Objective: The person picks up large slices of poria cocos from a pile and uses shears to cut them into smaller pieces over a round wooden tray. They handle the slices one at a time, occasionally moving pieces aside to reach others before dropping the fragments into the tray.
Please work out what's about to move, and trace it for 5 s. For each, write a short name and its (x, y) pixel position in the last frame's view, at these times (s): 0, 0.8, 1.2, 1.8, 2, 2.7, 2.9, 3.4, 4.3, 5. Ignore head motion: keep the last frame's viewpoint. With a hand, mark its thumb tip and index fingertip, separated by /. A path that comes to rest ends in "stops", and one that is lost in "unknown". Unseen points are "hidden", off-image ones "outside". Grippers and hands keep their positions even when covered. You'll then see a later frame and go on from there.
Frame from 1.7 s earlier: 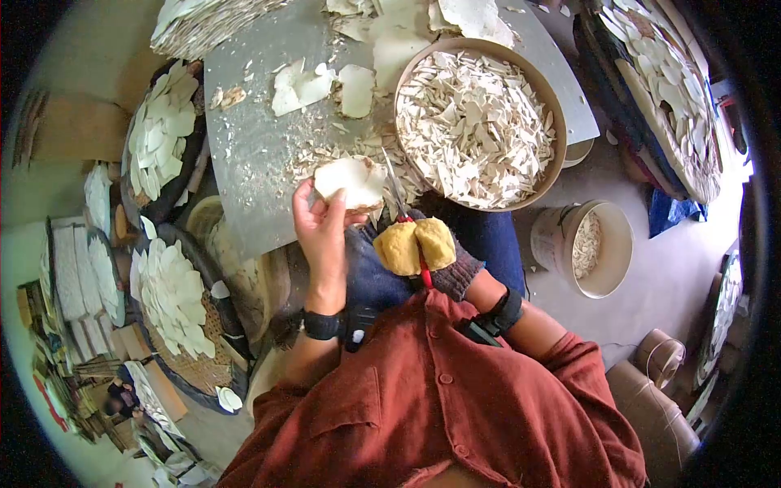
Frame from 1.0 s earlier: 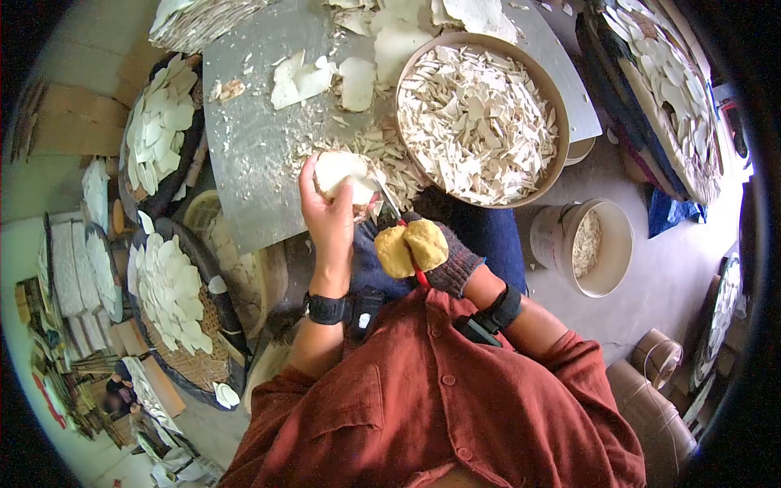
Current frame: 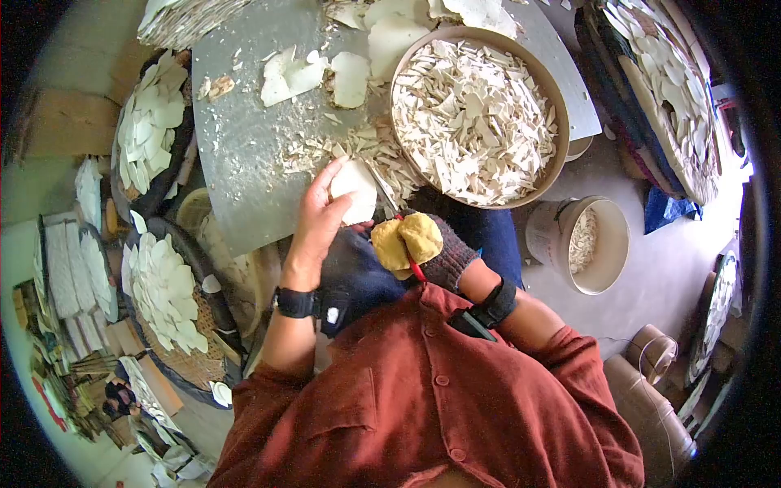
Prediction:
shears with red, yellow-padded handles: (399, 218) (397, 214) (397, 214) (394, 218) (394, 216) (397, 217) (393, 225) (394, 239) (403, 210) (395, 221)
small rounded white poria slice: (354, 190) (338, 171) (346, 173) (347, 176) (356, 182) (351, 184) (336, 195) hidden hidden hidden
oblong white poria slice: (349, 79) (349, 79) (349, 79) (349, 79) (349, 79) (349, 79) (349, 79) (349, 79) (342, 183) (322, 174)
left hand: (354, 192)/(346, 158) (330, 177)/(317, 156) (336, 175)/(321, 155) (342, 173)/(329, 154) (352, 179)/(343, 156) (347, 178)/(347, 164) (328, 190)/(329, 177) (317, 106)/(307, 109) (316, 198)/(313, 177) (324, 182)/(284, 167)
right hand: (391, 254)/(386, 239) (388, 243)/(384, 234) (389, 240)/(382, 231) (388, 251)/(385, 240) (386, 253)/(384, 237) (390, 237)/(382, 236) (390, 262)/(387, 250) (393, 261)/(388, 252) (416, 214)/(397, 210) (385, 248)/(381, 240)

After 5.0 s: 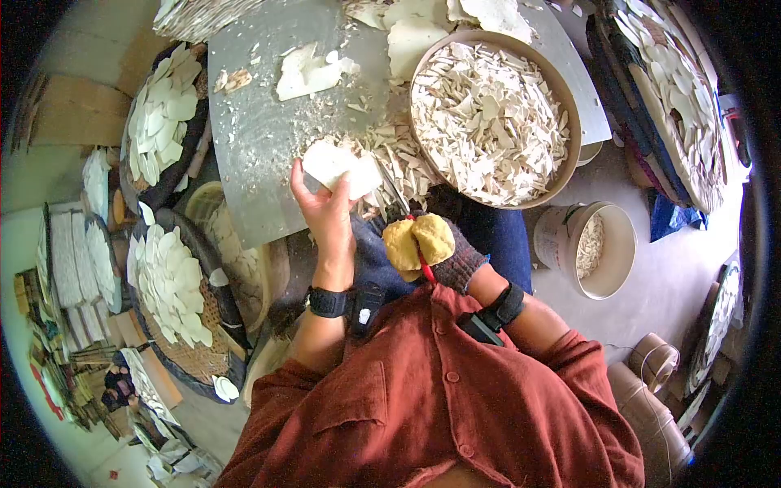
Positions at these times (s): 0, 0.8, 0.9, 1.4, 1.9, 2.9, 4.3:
shears with red, yellow-padded handles: (410, 218) (414, 220) (414, 219) (411, 222) (416, 220) (428, 207) (402, 215)
oblong white poria slice: (342, 168) (361, 159) (361, 159) (347, 146) (361, 154) (356, 160) (358, 183)
left hand: (344, 176)/(303, 160) (360, 167)/(334, 137) (360, 168)/(337, 138) (340, 160)/(348, 158) (355, 167)/(366, 167) (352, 172)/(340, 152) (351, 178)/(334, 156)
right hand: (400, 244)/(396, 236) (412, 245)/(404, 238) (412, 248)/(406, 237) (429, 223)/(412, 225) (431, 226)/(417, 223) (419, 230)/(406, 227) (398, 236)/(390, 232)

